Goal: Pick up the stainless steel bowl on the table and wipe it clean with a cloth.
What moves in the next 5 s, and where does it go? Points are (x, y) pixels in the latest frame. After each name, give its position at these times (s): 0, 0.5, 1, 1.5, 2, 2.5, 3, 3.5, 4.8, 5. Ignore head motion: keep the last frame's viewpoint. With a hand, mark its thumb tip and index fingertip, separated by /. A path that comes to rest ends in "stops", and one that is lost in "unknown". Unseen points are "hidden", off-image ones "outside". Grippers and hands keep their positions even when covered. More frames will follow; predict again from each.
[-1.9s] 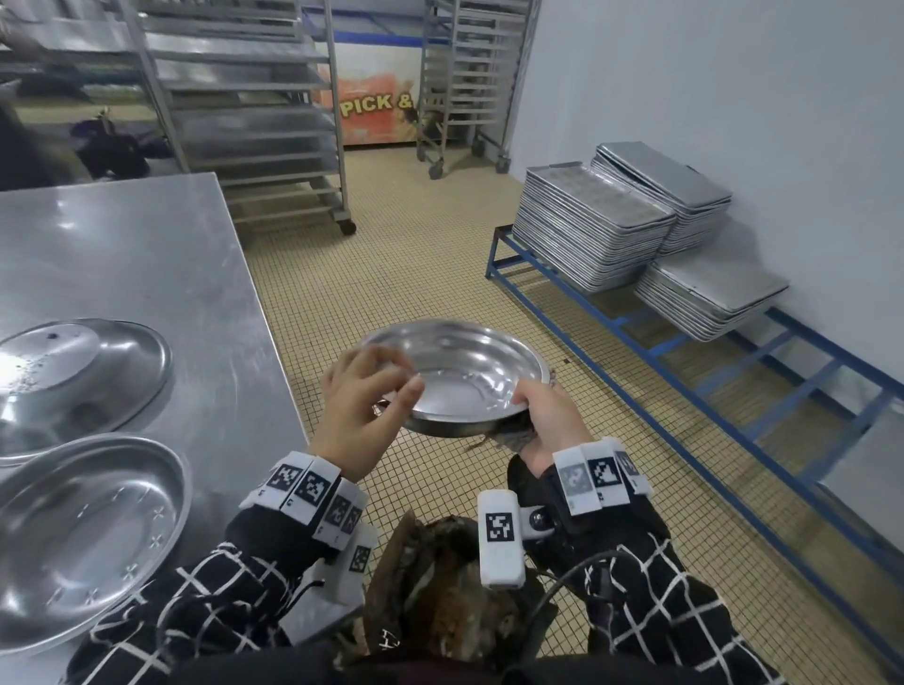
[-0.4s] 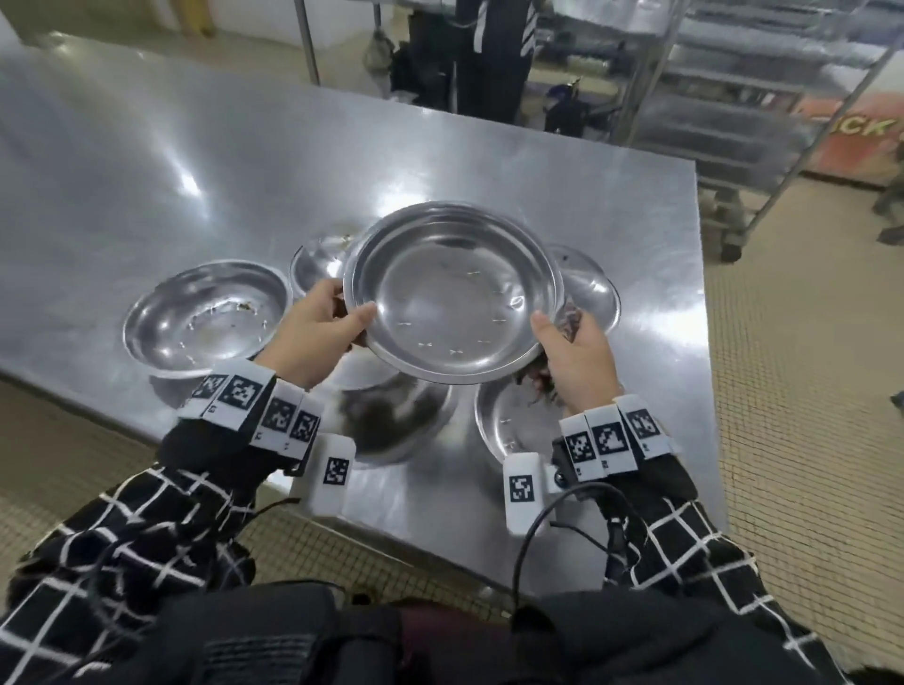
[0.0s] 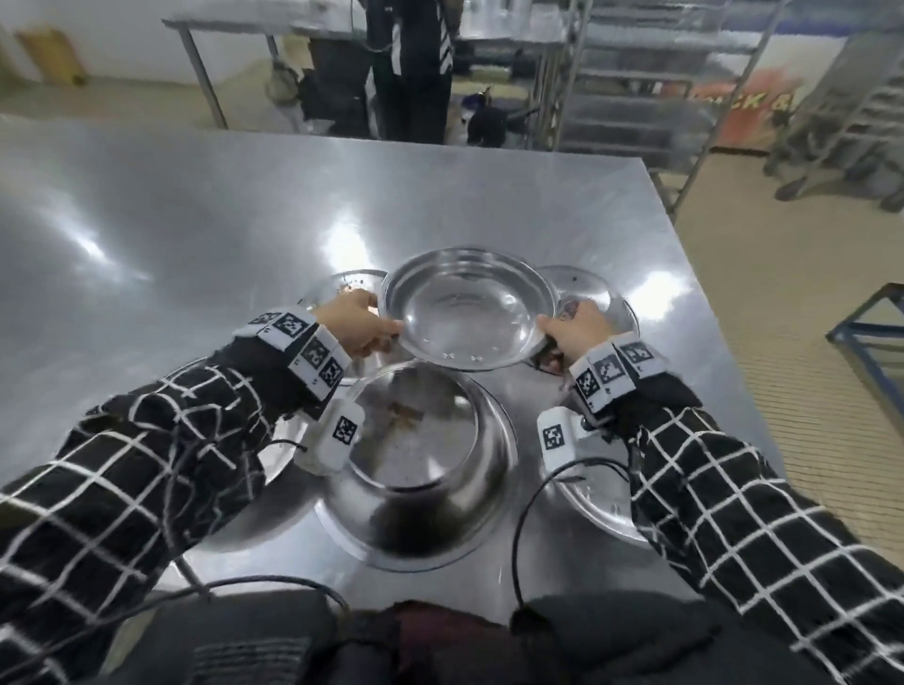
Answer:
shallow stainless steel bowl: (469, 308) (456, 300) (494, 289) (473, 297) (473, 297) (473, 297) (473, 297) (473, 297) hidden hidden
stainless steel bowl with barcode sticker: (277, 449) (277, 449) (277, 449) (277, 449) (207, 409) (175, 437) (170, 327) (606, 302) outside outside
small grey-purple cloth: (554, 353) (565, 346) (575, 339) (572, 278) (347, 323) (344, 296) (340, 264) (750, 300) outside outside
left hand: (405, 328)/(395, 325) (414, 329)/(401, 334) (443, 336)/(437, 332) (420, 322)/(411, 303) (219, 375)/(192, 361) (146, 492)/(127, 498) (191, 354)/(152, 329) (534, 297)/(518, 262) outside outside

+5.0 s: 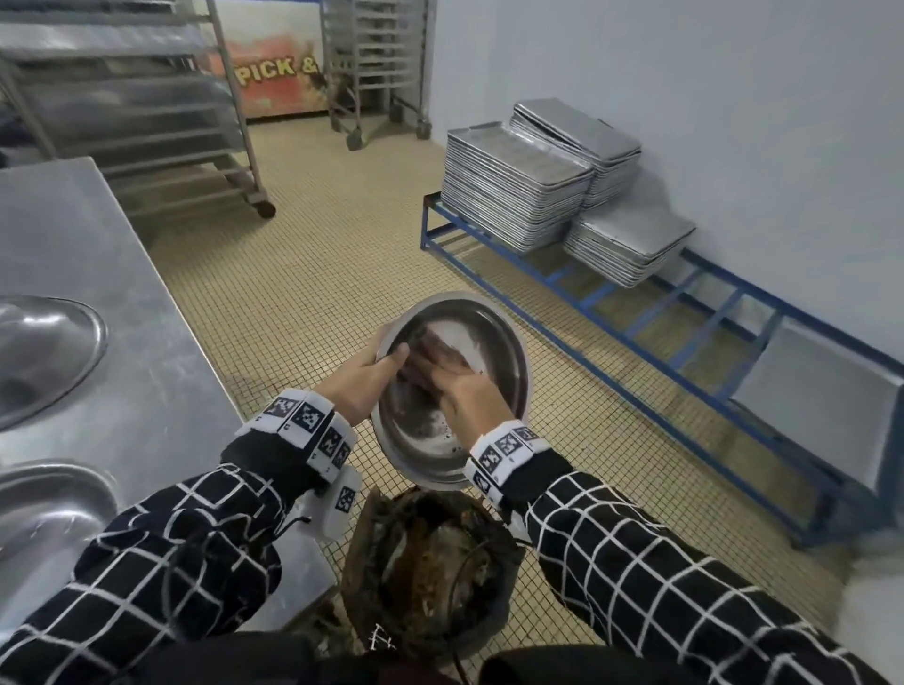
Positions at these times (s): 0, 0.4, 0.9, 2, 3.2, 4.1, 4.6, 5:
stainless steel bowl with barcode sticker: (449, 388) (427, 372) (440, 340) (455, 298) (455, 312) (442, 333) (444, 283) (425, 310)
small grey-purple cloth: (427, 359) (417, 361) (458, 352) (444, 319) (444, 367) (523, 324) (531, 330) (476, 347)
left hand: (404, 343)/(412, 342) (389, 321)/(397, 317) (403, 292)/(408, 279) (403, 277)/(400, 252) (402, 293)/(399, 265) (384, 301)/(395, 293) (407, 329)/(392, 307) (378, 313)/(372, 305)
right hand: (427, 395)/(408, 365) (461, 373)/(444, 344) (467, 380)/(451, 355) (457, 343)/(431, 319) (443, 400)/(435, 368) (505, 327)/(516, 313) (510, 328)/(511, 330) (450, 355)/(449, 343)

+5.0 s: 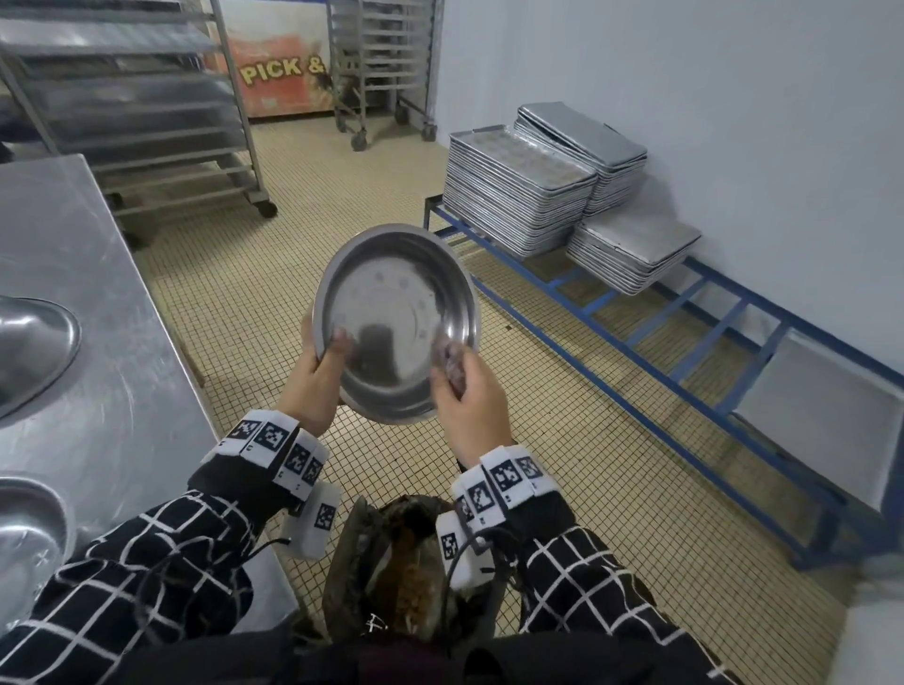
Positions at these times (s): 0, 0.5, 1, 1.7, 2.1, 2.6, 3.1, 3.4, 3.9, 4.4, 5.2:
stainless steel bowl with barcode sticker: (395, 323) (407, 328) (404, 337) (416, 327) (391, 309) (399, 328) (407, 322) (413, 343) (423, 374) (405, 305) (388, 341)
small grey-purple cloth: (452, 363) (409, 375) (442, 380) (509, 346) (496, 358) (365, 390) (373, 385) (459, 361) (499, 331) (495, 346) (408, 386)
left hand: (346, 326)/(344, 316) (349, 313)/(350, 305) (344, 302)/(353, 292) (365, 348)/(333, 307) (333, 321)/(328, 312) (334, 311)/(344, 300) (342, 292)/(355, 290) (357, 308)/(370, 297) (365, 329)/(378, 343) (364, 348)/(338, 312) (324, 312)/(327, 295)
right hand: (423, 371)/(424, 357) (418, 391)/(414, 366) (437, 399)/(435, 361) (490, 354)/(496, 349) (490, 348)/(489, 359) (360, 422)/(361, 387) (368, 417)/(365, 381) (450, 385)/(455, 346) (489, 343)/(495, 348) (481, 346)/(471, 358) (407, 409)/(398, 387)

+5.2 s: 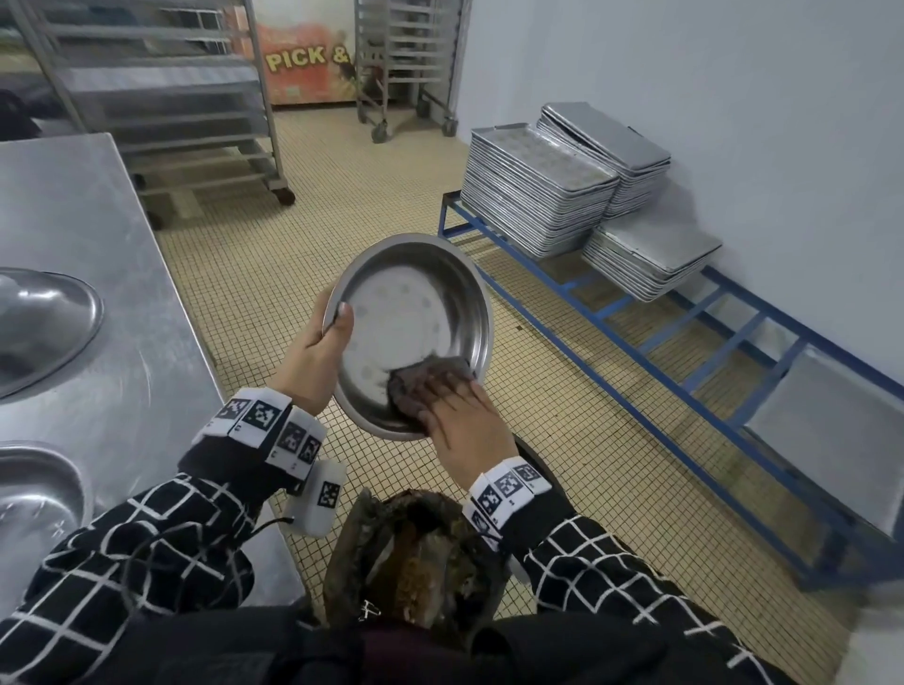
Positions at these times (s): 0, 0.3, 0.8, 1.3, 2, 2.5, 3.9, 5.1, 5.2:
stainless steel bowl with barcode sticker: (408, 335) (417, 323) (417, 370) (418, 378) (434, 400) (451, 331) (439, 364) (451, 318) (451, 318)
small grey-purple cloth: (424, 381) (373, 377) (476, 326) (487, 332) (507, 347) (533, 352) (526, 342) (534, 353) (538, 351)
left hand: (347, 302)/(350, 285) (355, 288)/(355, 277) (355, 319)/(376, 324) (347, 324)/(366, 342) (367, 343)/(387, 375) (394, 331)/(399, 345) (367, 327)/(395, 345) (407, 344)/(409, 348) (409, 343)/(395, 334)
right hand: (423, 404)/(414, 382) (360, 403)/(351, 363) (467, 359)/(483, 315) (492, 329)/(493, 319) (514, 344)/(509, 352) (536, 350)/(527, 361) (529, 338)/(522, 346) (528, 350)/(529, 353) (534, 346)/(535, 348)

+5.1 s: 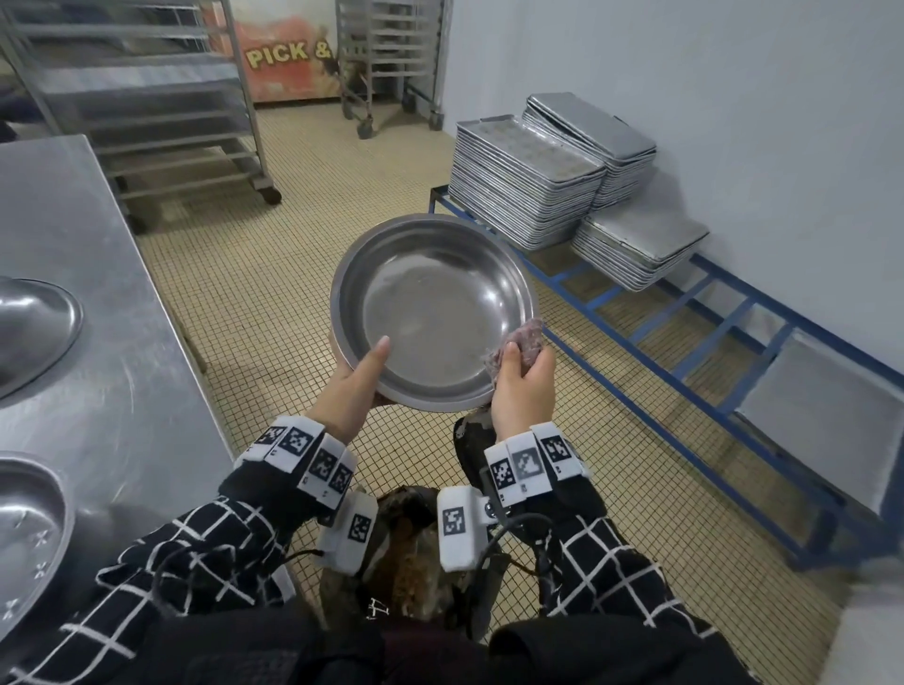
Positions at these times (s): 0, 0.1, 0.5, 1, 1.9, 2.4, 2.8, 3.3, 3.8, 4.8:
stainless steel bowl with barcode sticker: (434, 312) (433, 313) (424, 359) (395, 320) (408, 380) (421, 367) (430, 354) (407, 345) (403, 356) (409, 395)
small grey-purple cloth: (518, 345) (522, 342) (515, 331) (471, 344) (454, 369) (509, 319) (406, 348) (456, 355) (465, 294) (472, 365)
left hand: (389, 340)/(393, 344) (391, 338)/(379, 330) (350, 317)/(382, 345) (338, 302)/(347, 289) (374, 319)/(353, 311) (364, 321)/(375, 343) (360, 321)/(380, 338) (335, 313)/(356, 320) (336, 307)/(363, 315) (350, 340)/(372, 357)
right hand: (512, 342)/(513, 345) (518, 338)/(519, 340) (519, 333)/(509, 337) (477, 346)/(476, 317) (455, 368)/(449, 369) (516, 331)/(510, 324) (412, 385)/(432, 331) (444, 389)/(469, 345) (466, 315)/(483, 273) (480, 386)/(484, 359)

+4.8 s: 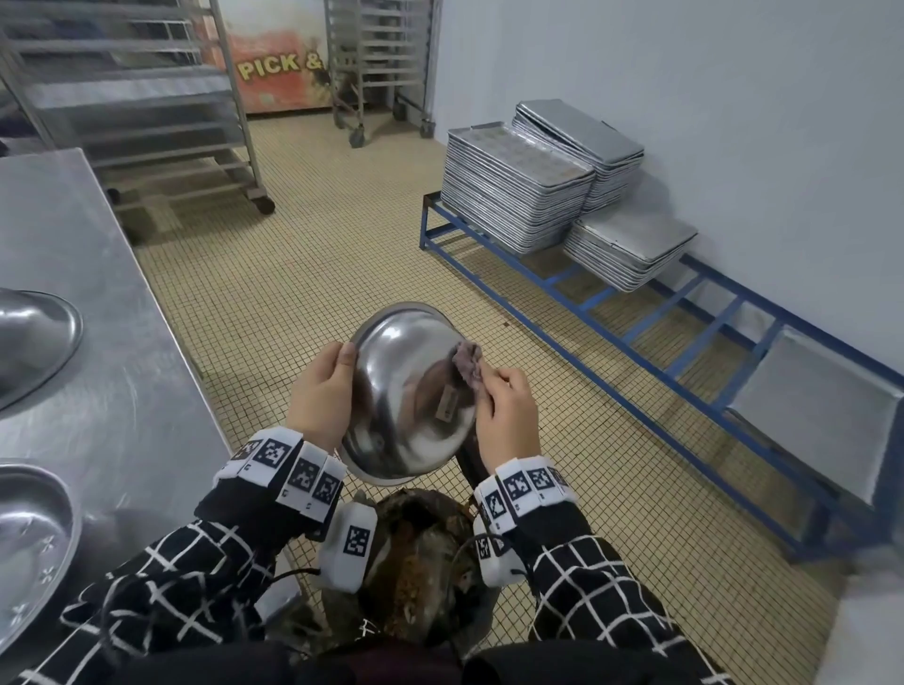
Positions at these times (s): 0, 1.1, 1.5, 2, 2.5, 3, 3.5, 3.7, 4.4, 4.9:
stainless steel bowl with barcode sticker: (408, 393) (399, 409) (415, 405) (426, 410) (426, 385) (428, 374) (433, 375) (436, 385) (425, 391) (414, 382)
small grey-purple cloth: (469, 363) (428, 328) (446, 331) (467, 334) (435, 306) (476, 308) (455, 314) (447, 317) (418, 325) (485, 341)
left hand: (350, 341)/(372, 357) (382, 334)/(382, 374) (361, 340)/(363, 373) (396, 360)/(398, 380) (394, 320)/(403, 353) (388, 317)/(399, 354) (362, 315)/(381, 342) (359, 337)/(372, 346) (385, 333)/(395, 359) (365, 325)/(386, 346)
right hand: (477, 383)/(480, 357) (432, 366)/(440, 331) (502, 368)/(486, 373) (462, 334)/(461, 340) (438, 353)/(441, 324) (450, 370)/(472, 320) (525, 362)/(504, 359) (529, 356)/(511, 366) (417, 370)/(422, 339) (471, 369)/(474, 345)

